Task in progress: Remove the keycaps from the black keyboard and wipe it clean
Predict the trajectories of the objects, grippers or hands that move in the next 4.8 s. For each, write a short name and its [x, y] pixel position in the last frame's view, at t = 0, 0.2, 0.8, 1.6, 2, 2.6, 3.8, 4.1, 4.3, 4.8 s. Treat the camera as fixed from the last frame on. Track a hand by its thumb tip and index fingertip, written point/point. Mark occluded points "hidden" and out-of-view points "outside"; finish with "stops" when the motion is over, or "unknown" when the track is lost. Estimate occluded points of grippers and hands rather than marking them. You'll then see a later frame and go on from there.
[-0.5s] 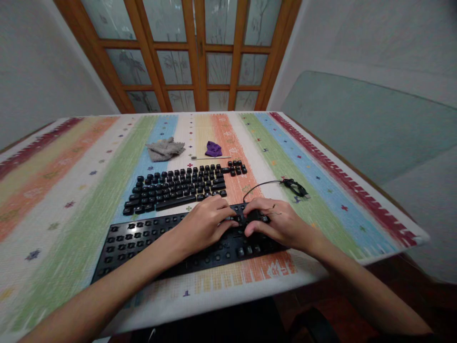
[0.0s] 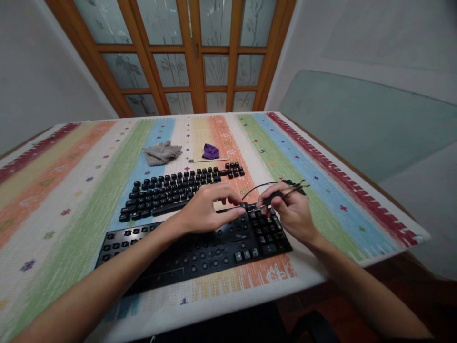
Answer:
black wire keycap puller: [276, 196] [290, 179] [287, 175] [287, 183] [274, 218] [262, 253] [243, 236] [241, 232] [246, 226] [248, 241]
black keycap: [243, 206] [249, 181] [239, 183] stops
black keycap: [239, 256] [239, 256] [239, 256] [239, 256] [239, 256] [239, 256] [239, 256] [239, 256] [239, 256] [234, 246]
left hand: [243, 211]/[243, 210] [247, 187]/[243, 188] [238, 186]/[234, 187] [237, 185]/[234, 186] [236, 184]/[233, 185] [231, 223]/[229, 224] [226, 268]/[227, 256] [226, 268]/[227, 253] [232, 270]/[231, 253] [233, 253]/[233, 249]
right hand: [272, 200]/[263, 200] [285, 178]/[278, 185] [280, 171]/[279, 177] [280, 185]/[276, 190] [266, 226]/[264, 223] [254, 278]/[250, 258] [225, 253]/[238, 250] [223, 241]/[237, 244] [228, 234]/[239, 238] [235, 264]/[240, 246]

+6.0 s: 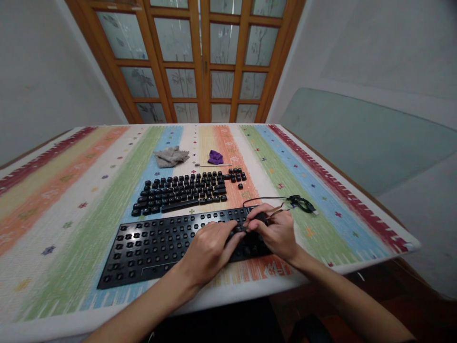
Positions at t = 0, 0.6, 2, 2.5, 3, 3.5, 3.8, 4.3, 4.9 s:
black wire keycap puller: [261, 218] [264, 233] [270, 223] [272, 236] [264, 242] [263, 243] [263, 241] [258, 244] [260, 246]
black keycap: [238, 229] [241, 231] [237, 190] stops
left hand: [241, 235]/[241, 227] [245, 236]/[238, 229] [236, 193]/[237, 192] [235, 193]/[234, 192] [234, 192]/[232, 192] [234, 193]/[233, 192] [234, 193]/[233, 191] [230, 222]/[229, 220] [232, 260]/[237, 254]
right hand: [245, 221]/[248, 223] [252, 257]/[250, 235] [256, 229]/[258, 228] [260, 243]/[258, 243] [254, 254]/[253, 247] [254, 258]/[252, 248] [253, 254]/[252, 249] [249, 259]/[248, 251] [250, 254]/[250, 251]

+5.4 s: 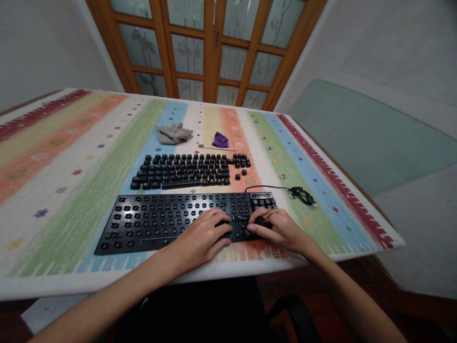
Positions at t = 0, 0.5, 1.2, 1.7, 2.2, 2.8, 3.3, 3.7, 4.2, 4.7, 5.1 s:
black wire keycap puller: [260, 221] [255, 207] [266, 208] [274, 213] [269, 213] [274, 209] [284, 214] [286, 219] [278, 230] [275, 230] [273, 228]
black keycap: [244, 232] [244, 232] [245, 217] [247, 214] [246, 213] [244, 191] [246, 177] stops
left hand: [230, 241]/[235, 234] [230, 239]/[234, 234] [249, 226]/[246, 211] [249, 221]/[248, 211] [245, 217]/[250, 213] [244, 194]/[248, 191] [244, 178]/[246, 179] [243, 177]/[242, 180] [244, 177]/[243, 178] [243, 205]/[242, 206] [239, 222]/[242, 218]
right hand: [249, 227]/[253, 234] [243, 217]/[247, 221] [255, 216]/[252, 213] [263, 225]/[260, 215] [259, 224]/[257, 214] [267, 217]/[263, 211] [276, 222]/[272, 214] [280, 231]/[275, 221] [272, 242]/[267, 235] [267, 242]/[263, 233] [264, 237]/[260, 230]

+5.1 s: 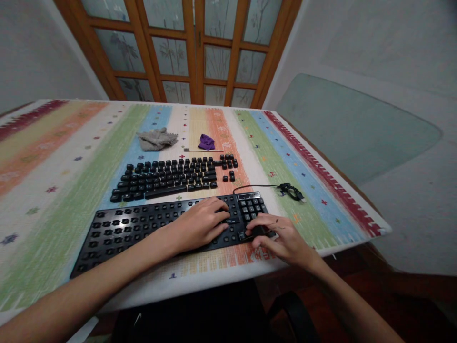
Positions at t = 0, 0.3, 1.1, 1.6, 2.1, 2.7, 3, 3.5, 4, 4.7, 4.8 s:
black wire keycap puller: [259, 231] [258, 236] [257, 230] [257, 227] [258, 232] [259, 229] [260, 227] [254, 215] [264, 231] [268, 226] [268, 223]
left hand: [227, 226]/[230, 222] [226, 227]/[229, 222] [225, 229]/[229, 223] [225, 230]/[229, 222] [225, 229]/[230, 223] [224, 229]/[229, 222] [225, 229]/[229, 222] [225, 229]/[229, 222] [224, 229]/[229, 221] [237, 238]/[243, 224] [243, 238]/[247, 226]
right hand: [251, 241]/[248, 233] [251, 248]/[248, 239] [247, 238]/[244, 236] [245, 240]/[247, 233] [249, 238]/[245, 235] [248, 239]/[248, 233] [248, 236]/[248, 232] [241, 229]/[243, 228] [252, 238]/[252, 234] [260, 233]/[257, 227] [258, 232]/[255, 226]

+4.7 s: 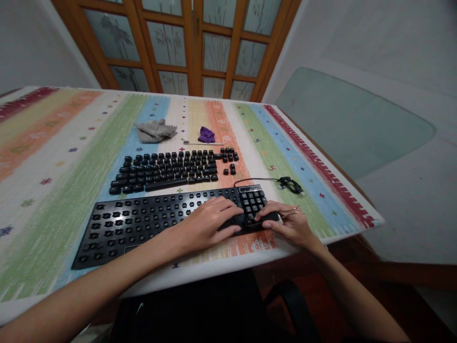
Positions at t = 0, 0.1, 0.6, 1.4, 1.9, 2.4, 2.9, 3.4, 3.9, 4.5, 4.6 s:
black wire keycap puller: [270, 217] [270, 215] [262, 211] [272, 192] [272, 192] [271, 191] [270, 191] [265, 189] [259, 186] stops
black keycap: [246, 220] [247, 218] [242, 209] [242, 171] stops
left hand: [239, 229]/[244, 216] [245, 229]/[249, 217] [238, 214]/[240, 210] [243, 173]/[243, 172] [239, 172]/[238, 171] [236, 173]/[234, 169] [228, 173]/[227, 173] [228, 175]/[227, 174] [231, 241]/[231, 202] stops
right hand: [261, 224]/[259, 219] [260, 223]/[257, 218] [254, 217]/[251, 211] [263, 195]/[261, 193] [262, 195]/[262, 193] [262, 194]/[261, 192] [260, 193]/[260, 192] [256, 192]/[254, 191] [251, 190]/[250, 191] [248, 190]/[247, 190] [247, 192]/[247, 193]

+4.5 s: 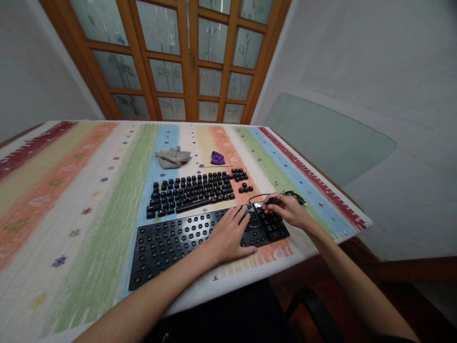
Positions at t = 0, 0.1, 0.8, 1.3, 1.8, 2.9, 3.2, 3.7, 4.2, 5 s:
black wire keycap puller: [273, 201] [272, 200] [269, 200] [271, 195] [269, 203] [273, 201] [275, 198] [284, 189] [287, 181] [292, 184]
black keycap: [259, 211] [259, 211] [259, 211] [259, 211] [259, 211] [259, 211] [260, 209] [253, 205] [252, 205] [255, 175]
left hand: [257, 251]/[250, 215] [257, 251]/[250, 215] [257, 251]/[250, 216] [256, 251]/[250, 216] [255, 251]/[249, 216] [254, 250]/[249, 216] [255, 249]/[249, 216] [257, 232]/[251, 210] [256, 214]/[255, 212] [261, 180]/[257, 176]
right hand: [265, 205]/[263, 205] [265, 207]/[263, 208] [263, 207]/[262, 206] [266, 200]/[262, 201] [265, 210]/[261, 208] [269, 206]/[266, 207] [270, 201]/[270, 207] [276, 193]/[274, 195] [280, 185]/[276, 189] [286, 188]/[280, 191]

